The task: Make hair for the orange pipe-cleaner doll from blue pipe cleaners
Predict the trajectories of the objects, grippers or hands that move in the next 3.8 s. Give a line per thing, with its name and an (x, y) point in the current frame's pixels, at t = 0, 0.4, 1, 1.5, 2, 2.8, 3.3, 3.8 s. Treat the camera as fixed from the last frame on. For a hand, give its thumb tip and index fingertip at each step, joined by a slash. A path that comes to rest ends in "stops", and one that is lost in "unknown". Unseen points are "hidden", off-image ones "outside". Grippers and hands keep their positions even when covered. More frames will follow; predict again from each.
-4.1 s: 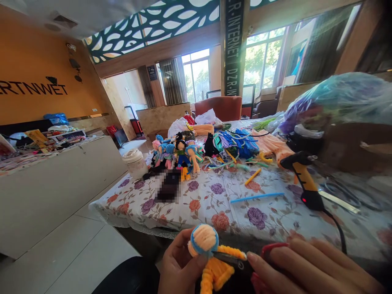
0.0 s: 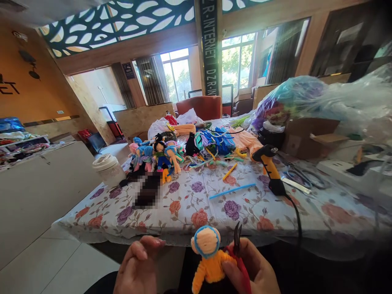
orange pipe-cleaner doll: (204, 255) (203, 251) (199, 203) (202, 197) stops
red-handled scissors: hidden (227, 247) (209, 195) (221, 179) (221, 185) (224, 183) stops
left hand: (147, 246)/(144, 259) (178, 244)/(180, 244) (114, 237)/(119, 258) (157, 242)/(158, 231) (155, 237)/(177, 230) (175, 258)/(176, 246) (191, 262)/(196, 256) (169, 242)/(173, 260)

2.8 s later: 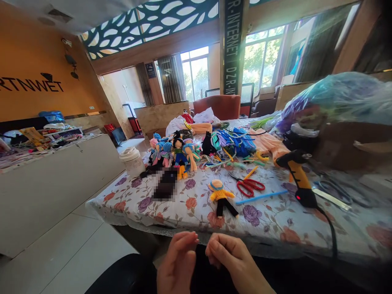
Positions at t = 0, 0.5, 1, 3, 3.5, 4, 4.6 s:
left hand: (194, 250)/(194, 239) (209, 256)/(215, 252) (188, 234)/(191, 251) (214, 256)/(215, 277) (210, 243)/(217, 266) (209, 239)/(224, 271) (201, 248)/(201, 237)
right hand: (208, 237)/(208, 258) (219, 243)/(209, 257) (217, 253)/(208, 260) (225, 262)/(231, 280) (227, 253)/(220, 262) (219, 247)/(216, 255) (229, 234)/(226, 257)

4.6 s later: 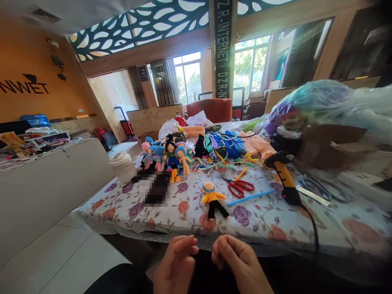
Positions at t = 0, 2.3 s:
left hand: (191, 253)/(192, 242) (180, 246)/(180, 224)
right hand: (218, 236)/(217, 260) (236, 246)/(238, 284)

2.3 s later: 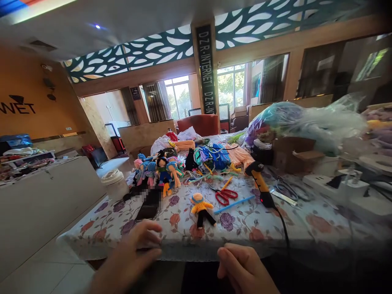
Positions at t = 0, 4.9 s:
orange pipe-cleaner doll: (201, 207) outside
right hand: (215, 245)/(219, 280) outside

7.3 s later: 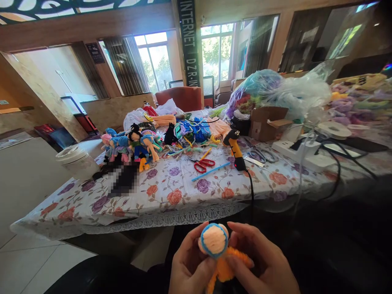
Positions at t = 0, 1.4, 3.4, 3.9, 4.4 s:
orange pipe-cleaner doll: (219, 255) (213, 249) (211, 256) stops
left hand: (216, 254)/(209, 227) (206, 241)/(200, 230) unknown
right hand: (229, 252)/(226, 230) (223, 257)/(222, 251) (232, 262)/(223, 254) (233, 260)/(222, 253) (234, 259)/(225, 250)

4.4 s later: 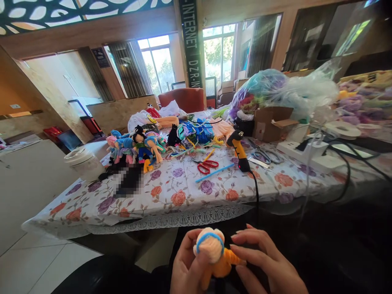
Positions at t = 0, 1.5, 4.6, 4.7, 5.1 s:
orange pipe-cleaner doll: (216, 256) (184, 242) hidden (195, 255) (187, 250)
long blue pipe cleaner: (215, 173) (204, 177) (233, 226) (231, 218) (209, 221)
left hand: (209, 246)/(208, 236) (181, 232)/(180, 224) unknown
right hand: (240, 262)/(231, 252) (205, 178)/(202, 180) (219, 226)/(205, 224) (218, 219)/(204, 217) (205, 218)/(194, 215)

